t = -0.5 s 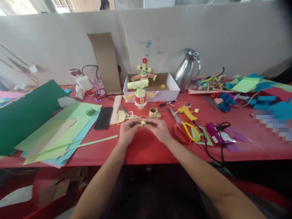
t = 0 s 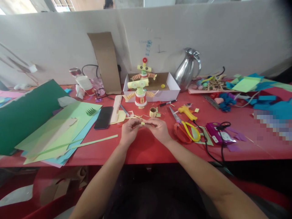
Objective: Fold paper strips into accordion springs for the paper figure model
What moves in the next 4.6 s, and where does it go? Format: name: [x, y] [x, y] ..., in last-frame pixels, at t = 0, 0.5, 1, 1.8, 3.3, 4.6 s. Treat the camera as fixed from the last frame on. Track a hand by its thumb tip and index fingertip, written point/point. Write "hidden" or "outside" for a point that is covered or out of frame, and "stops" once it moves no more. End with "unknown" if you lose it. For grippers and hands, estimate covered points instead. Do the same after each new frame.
small yellow-green folded paper piece: [143, 123] [144, 121] [144, 122] [148, 119] [139, 120] [142, 123]
yellow hot glue gun: [186, 111] [186, 111] [186, 111] [186, 111] [184, 108] [166, 121]
left hand: [142, 125]/[142, 122] [142, 123]/[143, 122] [143, 124]/[144, 120] [148, 124]/[146, 117] [139, 123]/[138, 122] [140, 124]/[140, 122]
right hand: [143, 125]/[142, 122] [144, 122]/[143, 119] [145, 123]/[143, 124] [150, 119]/[149, 119] [187, 114]/[190, 108] [168, 129]/[166, 133]

